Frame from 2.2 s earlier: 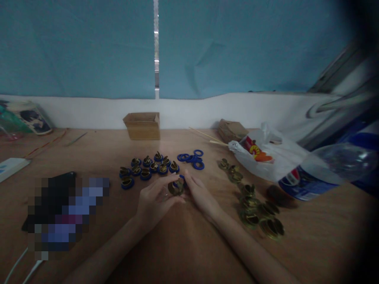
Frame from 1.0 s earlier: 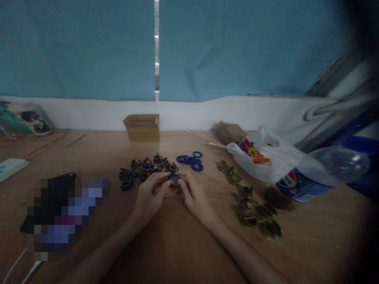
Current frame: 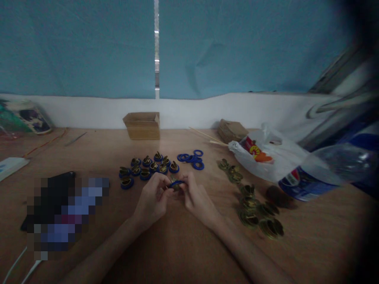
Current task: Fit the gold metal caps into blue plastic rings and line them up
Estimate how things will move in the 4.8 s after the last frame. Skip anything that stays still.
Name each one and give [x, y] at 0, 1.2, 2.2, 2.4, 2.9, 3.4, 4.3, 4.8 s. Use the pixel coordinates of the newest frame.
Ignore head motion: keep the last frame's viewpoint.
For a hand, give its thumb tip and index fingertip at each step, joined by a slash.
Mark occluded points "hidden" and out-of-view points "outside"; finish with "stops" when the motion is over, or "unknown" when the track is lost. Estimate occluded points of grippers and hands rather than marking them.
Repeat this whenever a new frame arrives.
gold metal hinged cap: [176, 187] [172, 181] [162, 170] [161, 171] [161, 170] [162, 171] [169, 177] [168, 176]
blue plastic ring: [176, 184] [173, 177] [159, 169] [159, 170] [159, 170] [160, 171] [168, 180] [168, 179]
left hand: [168, 189]/[170, 187] [169, 178]/[168, 177] [160, 170]/[159, 164] [160, 171]/[160, 165] [160, 171]/[160, 165] [160, 171]/[161, 165] [167, 174]/[170, 173] [167, 175]/[171, 174]
right hand: [183, 187]/[178, 183] [179, 184]/[175, 176] [162, 205]/[171, 199] [162, 205]/[171, 198] [165, 200]/[169, 201] [166, 192]/[173, 195] [179, 178]/[181, 188] [181, 178]/[187, 188]

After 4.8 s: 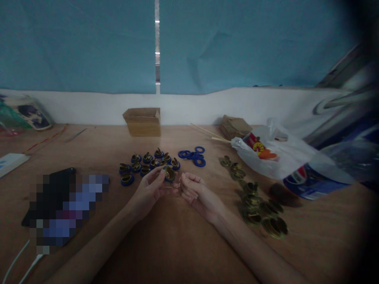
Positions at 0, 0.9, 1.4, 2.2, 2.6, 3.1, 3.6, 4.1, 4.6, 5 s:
gold metal hinged cap: [169, 174] [166, 171] [168, 174] [177, 188] [176, 188] [173, 185] [170, 185] [174, 185] stops
blue plastic ring: [169, 176] [166, 174] [167, 176] [176, 191] [175, 191] [172, 188] [172, 182] [174, 183] stops
left hand: [168, 172]/[172, 171] [163, 169]/[166, 168] [167, 172]/[169, 169] [176, 179]/[177, 191] [176, 178]/[176, 188] [175, 177]/[176, 184] [170, 178]/[177, 178] [172, 180]/[179, 178] stops
right hand: [182, 175]/[188, 185] [176, 173]/[178, 185] [185, 169]/[185, 179] [180, 176]/[180, 183] [177, 180]/[180, 183] [174, 189]/[179, 192] [174, 193]/[175, 197] [176, 190]/[177, 198] [171, 190]/[178, 186] [176, 182]/[182, 182]

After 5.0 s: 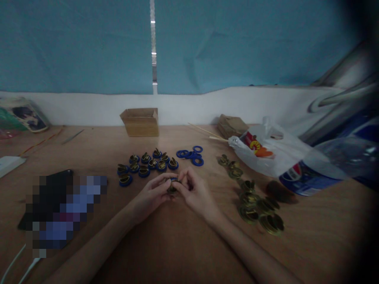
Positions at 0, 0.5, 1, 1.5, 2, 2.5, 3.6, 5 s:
gold metal hinged cap: [174, 186] [174, 183] [168, 181] [171, 182] [189, 180] [172, 172] stops
blue plastic ring: [174, 181] [174, 180] [169, 181] [170, 183] [188, 181] [172, 175] stops
gold metal hinged cap: hidden hidden hidden hidden hidden hidden [177, 183] [169, 182]
left hand: [172, 181]/[177, 176] [171, 180]/[176, 175] [174, 187]/[168, 171] [175, 190]/[174, 172] [169, 185]/[173, 181] [167, 186]/[173, 183] [177, 190]/[177, 173] [167, 179]/[169, 174]
right hand: [174, 181]/[180, 181] [172, 181]/[181, 180] [182, 171]/[186, 173] [176, 184]/[177, 188] [192, 172]/[195, 179] [211, 162]/[208, 162] [185, 176]/[178, 180] [176, 177]/[179, 179]

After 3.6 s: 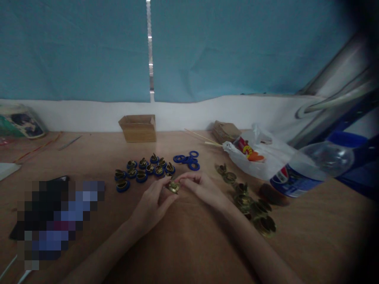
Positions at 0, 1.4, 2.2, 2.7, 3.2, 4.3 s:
gold metal hinged cap: [173, 187] [165, 186] [167, 182] [167, 185] [163, 187] [169, 188]
blue plastic ring: hidden [169, 177] [170, 177] [168, 180] [164, 181] [169, 185]
left hand: [173, 195]/[173, 178] [164, 184]/[165, 179] [165, 183]/[160, 171] [167, 183]/[168, 179] [162, 180]/[159, 181] [159, 189]/[162, 182]
right hand: [180, 180]/[174, 184] [172, 181]/[174, 183] [172, 180]/[177, 181] [170, 184]/[176, 182] [164, 189]/[170, 182] [173, 192]/[173, 188]

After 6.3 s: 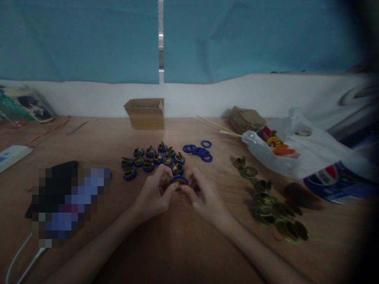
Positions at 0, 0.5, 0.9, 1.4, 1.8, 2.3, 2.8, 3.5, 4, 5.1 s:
gold metal hinged cap: [179, 184] [181, 180] [182, 181] [180, 181] [180, 185] [179, 181] [179, 177] [162, 154] [168, 162] [174, 169]
blue plastic ring: [179, 181] [181, 176] [182, 177] [180, 177] [180, 180] [178, 184] [179, 179] [161, 158] [167, 166] [171, 172]
left hand: [178, 184]/[173, 180] [178, 180]/[172, 174] [179, 184]/[177, 176] [176, 182]/[174, 176] [182, 182]/[175, 176] [179, 175]/[177, 174] [178, 176]/[178, 171] [159, 159]/[158, 155] [166, 167]/[166, 162] [177, 179]/[167, 162]
right hand: [185, 185]/[186, 184] [184, 181]/[186, 179] [188, 180]/[184, 178] [184, 183]/[182, 178] [185, 180]/[186, 182] [181, 180]/[182, 176] [184, 180]/[182, 174] [182, 180]/[180, 176] [169, 183]/[176, 182] [188, 165]/[189, 174]

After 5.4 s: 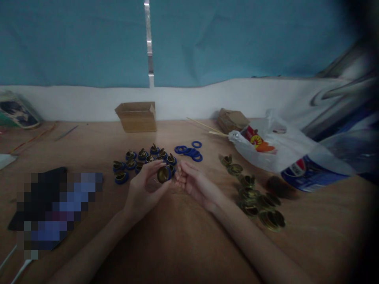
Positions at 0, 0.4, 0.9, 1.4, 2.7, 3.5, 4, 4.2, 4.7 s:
gold metal hinged cap: [163, 174] [161, 174] [159, 178] [163, 179] [164, 180] [168, 179] [167, 182] [169, 182] [167, 178]
blue plastic ring: [164, 174] [161, 174] [158, 178] [161, 180] [163, 181] [166, 180] [165, 182] [167, 183] [166, 178]
left hand: [168, 183]/[162, 162] [164, 181]/[162, 158] [165, 180]/[158, 162] [165, 184]/[164, 164] [164, 185]/[168, 170] [171, 188]/[167, 167] [172, 189]/[168, 170] [172, 191]/[169, 171] [171, 187]/[166, 167]
right hand: [179, 162]/[180, 169] [176, 167]/[178, 176] [172, 171]/[172, 178] [170, 173]/[171, 181] [167, 177]/[169, 180] [170, 171]/[172, 180] [169, 171]/[177, 184] [170, 172]/[178, 184] [172, 173]/[174, 183]

